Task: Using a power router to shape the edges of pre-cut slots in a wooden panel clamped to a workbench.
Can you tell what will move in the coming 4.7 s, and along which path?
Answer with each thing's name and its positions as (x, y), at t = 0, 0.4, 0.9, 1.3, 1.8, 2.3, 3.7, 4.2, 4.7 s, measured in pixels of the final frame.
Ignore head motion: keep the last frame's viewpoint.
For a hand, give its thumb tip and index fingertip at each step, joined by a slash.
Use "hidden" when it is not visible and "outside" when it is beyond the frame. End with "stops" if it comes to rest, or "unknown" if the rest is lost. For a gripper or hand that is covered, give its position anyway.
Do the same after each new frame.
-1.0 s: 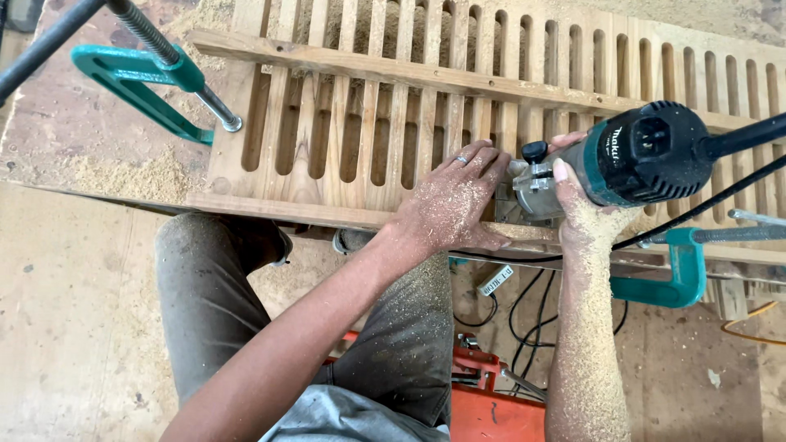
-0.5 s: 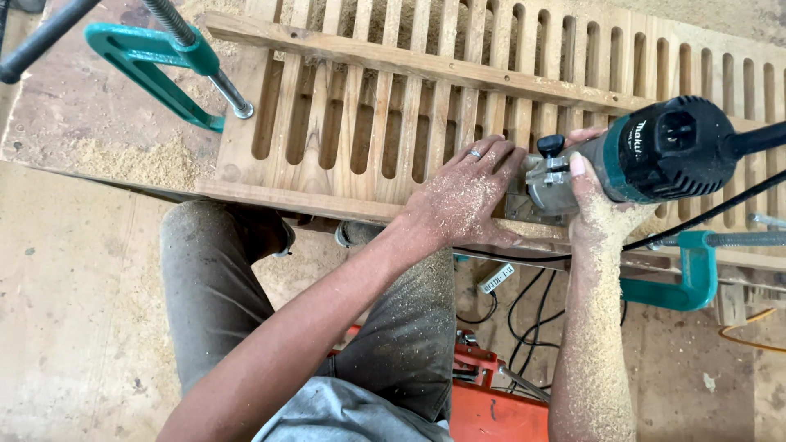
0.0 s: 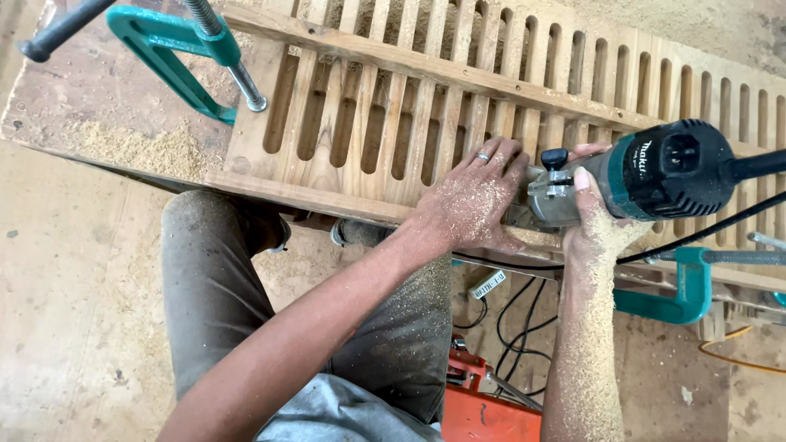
teal and black Makita trim router: (626, 178) (628, 175) (631, 133) (627, 116) (627, 99) (631, 103) (636, 148) (635, 171) (640, 123)
left hand: (524, 254)/(526, 155) (526, 248)/(523, 153) (529, 257)/(521, 141) (529, 256)/(521, 142) (529, 254)/(521, 141) (523, 174)/(532, 123) (531, 260)/(530, 151) (524, 218)/(542, 160) (537, 211)/(538, 160)
right hand: (583, 174)/(615, 152) (582, 170)/(623, 139) (588, 128)/(611, 106) (591, 111)/(615, 84) (593, 92)/(613, 74) (597, 97)/(606, 79) (591, 142)/(618, 125) (591, 160)/(614, 142) (602, 114)/(626, 102)

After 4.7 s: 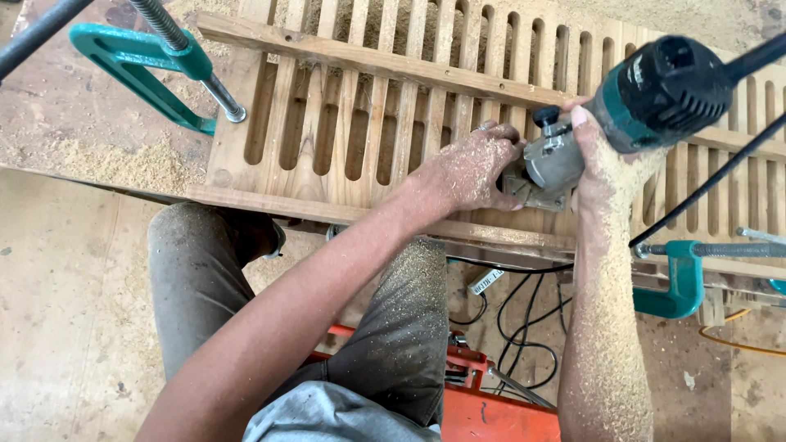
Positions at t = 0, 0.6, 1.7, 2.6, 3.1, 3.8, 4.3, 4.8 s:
teal and black Makita trim router: (619, 115) (613, 84) (636, 76) (643, 123) (642, 132) (639, 110) (638, 105) (639, 99)
left hand: (522, 207)/(521, 156) (534, 200)/(508, 166) (571, 189)/(545, 162) (543, 209)/(543, 147) (537, 201)/(541, 139) (528, 161)/(539, 124) (523, 161)/(538, 132) (520, 185)/(535, 126)
right hand: (579, 109)/(603, 95) (577, 77)/(595, 78) (603, 64)/(604, 73) (602, 109)/(679, 75) (601, 125)/(633, 104) (601, 105)/(607, 102) (604, 97)/(634, 72) (596, 95)/(627, 74)

